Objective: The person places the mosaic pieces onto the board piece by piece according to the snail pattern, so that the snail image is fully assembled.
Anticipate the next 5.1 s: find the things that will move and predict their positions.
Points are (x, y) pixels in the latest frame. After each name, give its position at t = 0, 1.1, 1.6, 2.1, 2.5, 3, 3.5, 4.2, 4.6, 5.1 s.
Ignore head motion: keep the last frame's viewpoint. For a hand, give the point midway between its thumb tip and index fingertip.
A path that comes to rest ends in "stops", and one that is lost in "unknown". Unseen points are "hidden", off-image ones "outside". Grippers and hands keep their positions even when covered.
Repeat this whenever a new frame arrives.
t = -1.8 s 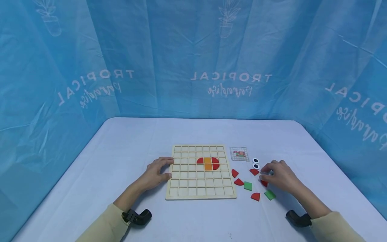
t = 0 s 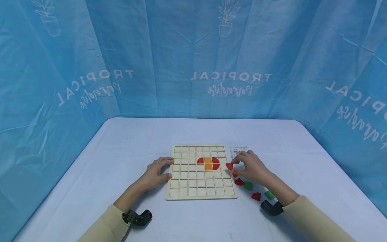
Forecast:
red quarter-circle mosaic piece: (230, 166) (200, 166) stops
green square mosaic piece: (249, 186) (249, 186) (249, 186) (249, 186) (249, 186) (248, 185) (248, 180) (217, 172) (210, 172) (209, 173)
right hand: (227, 168) (198, 167) (201, 163) (234, 162) (248, 178) (243, 185) (244, 181) (214, 172) (206, 173) (205, 174)

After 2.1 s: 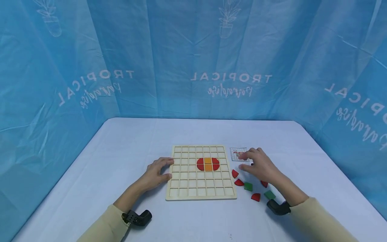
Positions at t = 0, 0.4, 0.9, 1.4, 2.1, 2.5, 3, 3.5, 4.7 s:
green square mosaic piece: (248, 186) (248, 186) (248, 186) (248, 181) (217, 172) (210, 173) stops
right hand: (234, 163) (248, 178) (243, 185) (244, 182) (214, 172) (206, 173) (205, 174) (206, 174) (237, 185)

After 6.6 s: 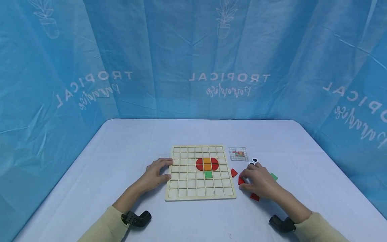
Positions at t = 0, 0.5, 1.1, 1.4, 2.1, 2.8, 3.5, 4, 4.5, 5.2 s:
red quarter-circle mosaic piece: (241, 181) (236, 178) (216, 171) (216, 173) stops
green square mosaic piece: (274, 177) (274, 177) (274, 177) (274, 177) (274, 177) (274, 177) (273, 176) (253, 170) (214, 170) (200, 174)
right hand: (235, 182) (229, 179) (210, 173) (210, 174) (227, 169) (263, 175) (267, 177) (247, 170) (210, 171) (195, 174)

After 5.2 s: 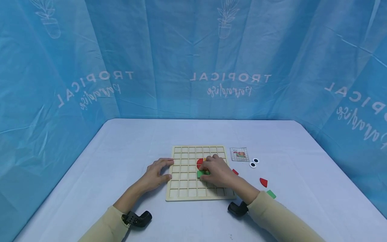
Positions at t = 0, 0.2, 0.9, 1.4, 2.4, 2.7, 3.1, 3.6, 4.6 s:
red quarter-circle mosaic piece: (264, 182) (264, 182) (264, 182) (264, 182) (264, 182) (263, 182) (241, 174) (205, 171) (192, 174)
right hand: (196, 174) (196, 174) (206, 171) (241, 175) (260, 185) (259, 184) (238, 176) (202, 173) (189, 175)

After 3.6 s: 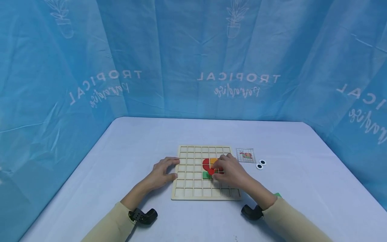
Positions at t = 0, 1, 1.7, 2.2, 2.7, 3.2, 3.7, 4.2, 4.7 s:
red quarter-circle mosaic piece: (211, 171) (198, 174) stops
green square mosaic piece: (278, 195) (278, 195) (278, 195) (278, 195) (278, 195) (278, 198) (264, 189) (219, 172) (201, 168)
right hand: (208, 173) (195, 174) (203, 171) (246, 179) (272, 198) (271, 198) (259, 189) (216, 173) (198, 168)

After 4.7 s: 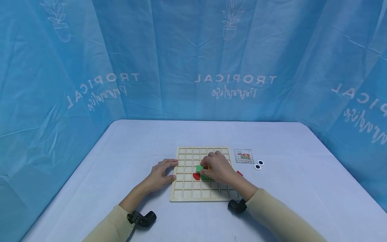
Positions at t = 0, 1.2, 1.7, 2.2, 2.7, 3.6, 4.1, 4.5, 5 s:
red quarter-circle mosaic piece: (261, 200) (261, 200) (261, 200) (261, 200) (261, 200) (241, 186) (206, 165) (196, 160) (196, 161)
right hand: (196, 169) (194, 167) (220, 169) (247, 186) (256, 196) (234, 187) (202, 165) (190, 161) (190, 161)

